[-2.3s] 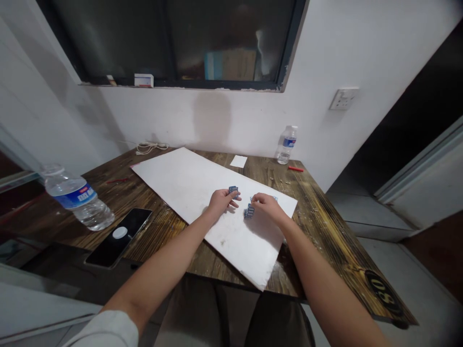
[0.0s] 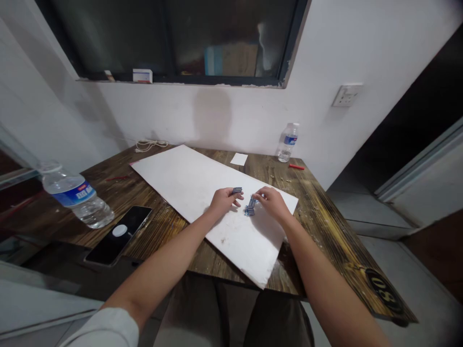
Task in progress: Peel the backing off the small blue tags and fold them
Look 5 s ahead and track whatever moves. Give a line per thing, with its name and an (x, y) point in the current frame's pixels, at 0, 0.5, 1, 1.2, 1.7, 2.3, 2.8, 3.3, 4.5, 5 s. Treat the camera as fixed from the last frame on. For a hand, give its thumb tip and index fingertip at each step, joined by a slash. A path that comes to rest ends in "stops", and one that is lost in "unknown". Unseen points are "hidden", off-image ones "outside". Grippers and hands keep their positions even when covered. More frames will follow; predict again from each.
stack of small blue tags: (237, 190) (238, 192) (245, 194) (243, 193) (235, 187) (236, 188) (236, 189) (242, 197) (236, 194) (238, 195)
small pile of blue tags: (249, 211) (249, 211) (249, 211) (249, 211) (249, 211) (249, 211) (249, 211) (249, 211) (242, 196) hidden
left hand: (241, 194)/(243, 194) (243, 196)/(243, 196) (248, 198)/(251, 202) (247, 197)/(249, 200) (241, 191)/(241, 193) (241, 192)/(240, 194) (242, 192)/(241, 195) (248, 201)/(248, 205) (240, 197)/(238, 202) (244, 199)/(243, 203)
right hand: (253, 195)/(254, 199) (247, 202)/(248, 198) (248, 194)/(253, 197) (249, 192)/(252, 197) (255, 197)/(255, 202) (253, 204)/(253, 205) (252, 202)/(250, 203) (246, 195)/(247, 198) (247, 202)/(243, 202) (244, 196)/(245, 192)

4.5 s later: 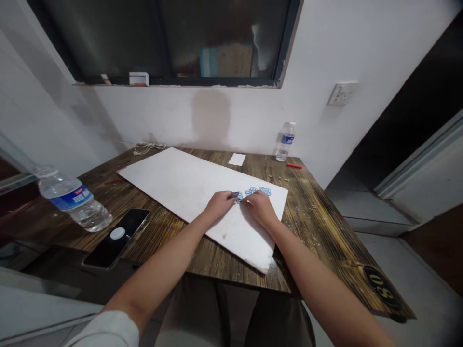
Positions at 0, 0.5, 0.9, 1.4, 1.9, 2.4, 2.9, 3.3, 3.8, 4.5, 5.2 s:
small bunch of blue tags: hidden hidden hidden (243, 197) (247, 210) stops
left hand: (238, 198)/(236, 203) (242, 199)/(241, 204) (244, 200)/(247, 204) (238, 192)/(241, 196) (246, 201)/(244, 205) (244, 199)/(244, 202) (238, 193)/(237, 195) (246, 201)/(245, 205) (239, 191)/(239, 194) (246, 199)/(248, 205) (246, 200)/(246, 203)
right hand: (245, 202)/(240, 203) (242, 197)/(242, 192) (245, 193)/(247, 193) (247, 193)/(248, 198) (244, 195)/(246, 195) (250, 191)/(250, 196) (248, 205)/(249, 204) (243, 196)/(247, 200) (250, 200)/(255, 206) (245, 194)/(250, 200) (244, 196)/(248, 200)

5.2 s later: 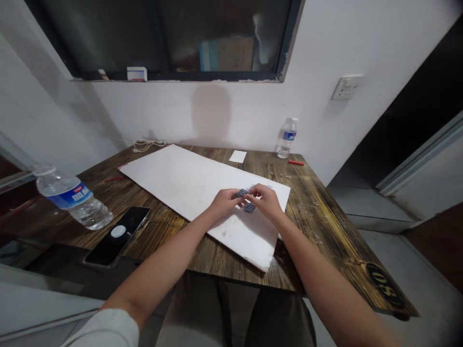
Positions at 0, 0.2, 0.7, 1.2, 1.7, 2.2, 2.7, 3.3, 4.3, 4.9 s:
stack of small blue tags: (240, 194) (243, 191) (241, 191) (235, 187) (233, 186) (236, 188) (243, 194) (233, 184) (245, 197) (240, 190)
small bunch of blue tags: (249, 207) (249, 207) (249, 207) (249, 207) (249, 207) (249, 207) (249, 207) (249, 207) (251, 208) (263, 201)
left hand: (247, 197)/(247, 200) (244, 193)/(248, 197) (246, 196)/(245, 199) (241, 190)/(241, 192) (238, 189)/(237, 191) (241, 192)/(239, 194) (247, 199)/(247, 204) (239, 186)/(238, 190) (246, 203)/(248, 205) (242, 193)/(242, 196)
right hand: (245, 194)/(250, 197) (247, 191)/(251, 195) (246, 192)/(250, 196) (252, 188)/(252, 192) (254, 201)/(260, 204) (255, 193)/(264, 205) (247, 192)/(252, 197) (257, 200)/(260, 207) (257, 207)/(260, 203) (262, 204)/(259, 200)

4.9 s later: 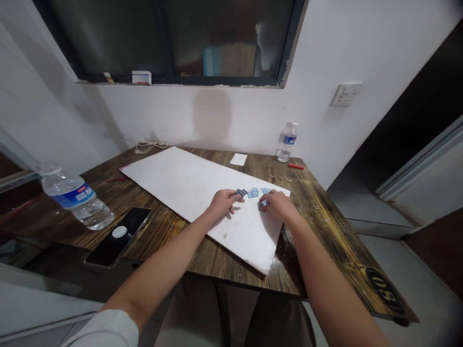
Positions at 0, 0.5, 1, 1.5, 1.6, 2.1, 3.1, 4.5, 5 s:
stack of small blue tags: (241, 193) (245, 198) (245, 199) (244, 213) (243, 214) (243, 214) (241, 212) (245, 194) (246, 194)
left hand: (243, 196)/(243, 198) (246, 200)/(248, 204) (246, 201)/(244, 204) (236, 186)/(237, 189) (227, 179)/(238, 183) (228, 182)/(226, 180) (228, 185)/(227, 169) (247, 198)/(249, 202) (246, 198)/(246, 203)
right hand: (262, 207)/(259, 202) (248, 198)/(250, 200) (246, 199)/(248, 201) (244, 208)/(245, 211) (242, 206)/(242, 205) (252, 193)/(254, 189) (244, 214)/(233, 206) (247, 193)/(246, 201) (246, 196)/(251, 197)

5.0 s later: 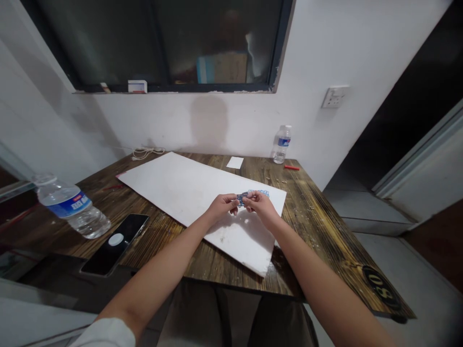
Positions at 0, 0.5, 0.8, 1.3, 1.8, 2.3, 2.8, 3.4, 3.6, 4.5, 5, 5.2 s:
stack of small blue tags: (242, 198) (233, 194) (230, 194) (227, 196) (226, 196) (225, 196) (236, 204) (234, 199) (228, 197) stops
small bunch of blue tags: (259, 210) (259, 210) (261, 205) (260, 207) (259, 211) (256, 212) (249, 197) hidden hidden hidden hidden hidden
cluster of blue tags: (264, 193) (264, 193) (264, 193) (264, 193) (264, 193) (264, 193) (264, 193) (264, 193) (263, 195) (260, 201) stops
left hand: (241, 201)/(242, 206) (234, 192)/(237, 197) (228, 193)/(233, 192) (233, 197)/(234, 195) (229, 196)/(232, 193) (228, 195)/(231, 193) (236, 196)/(244, 200) (236, 202)/(241, 197) (231, 199)/(234, 194) (228, 199)/(227, 193) stops
right hand: (242, 199)/(247, 200) (249, 196)/(250, 199) (258, 210)/(261, 201) (258, 213)/(260, 205) (258, 217)/(259, 208) (259, 218)/(256, 211) (250, 197)/(244, 196) (239, 203)/(236, 190) (250, 198)/(254, 181) (267, 203)/(260, 193) (266, 206)/(261, 204) (267, 206)/(260, 202)

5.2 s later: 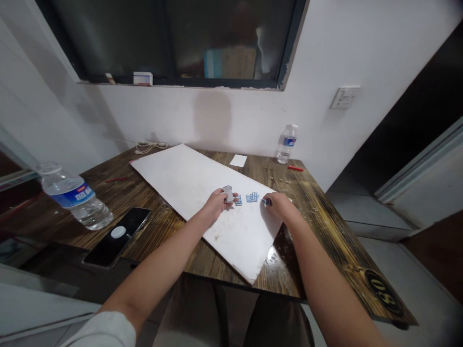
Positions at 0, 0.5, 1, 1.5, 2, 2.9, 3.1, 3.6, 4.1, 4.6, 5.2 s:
stack of small blue tags: (229, 194) (229, 194) (240, 205) (240, 202) (235, 197) (233, 196) (236, 198) (240, 198) (230, 190) (231, 192) (243, 202)
cluster of blue tags: (267, 201) (267, 198) (243, 203) hidden hidden hidden hidden hidden hidden hidden hidden
left hand: (232, 197)/(230, 191) (232, 197)/(231, 191) (244, 203)/(247, 203) (241, 199)/(245, 199) (237, 197)/(240, 195) (236, 194)/(235, 193) (239, 197)/(238, 195) (243, 198)/(244, 196) (231, 190)/(231, 188) (233, 193)/(233, 190) (247, 199)/(248, 200)
right hand: (270, 205)/(263, 201) (273, 201)/(265, 193) (253, 202)/(240, 194) (251, 204)/(242, 199) (252, 203)/(250, 192) (253, 197)/(250, 195) (245, 201)/(244, 199) (247, 196)/(248, 189) (251, 206)/(244, 203) (250, 198)/(246, 195) (246, 197)/(247, 198)

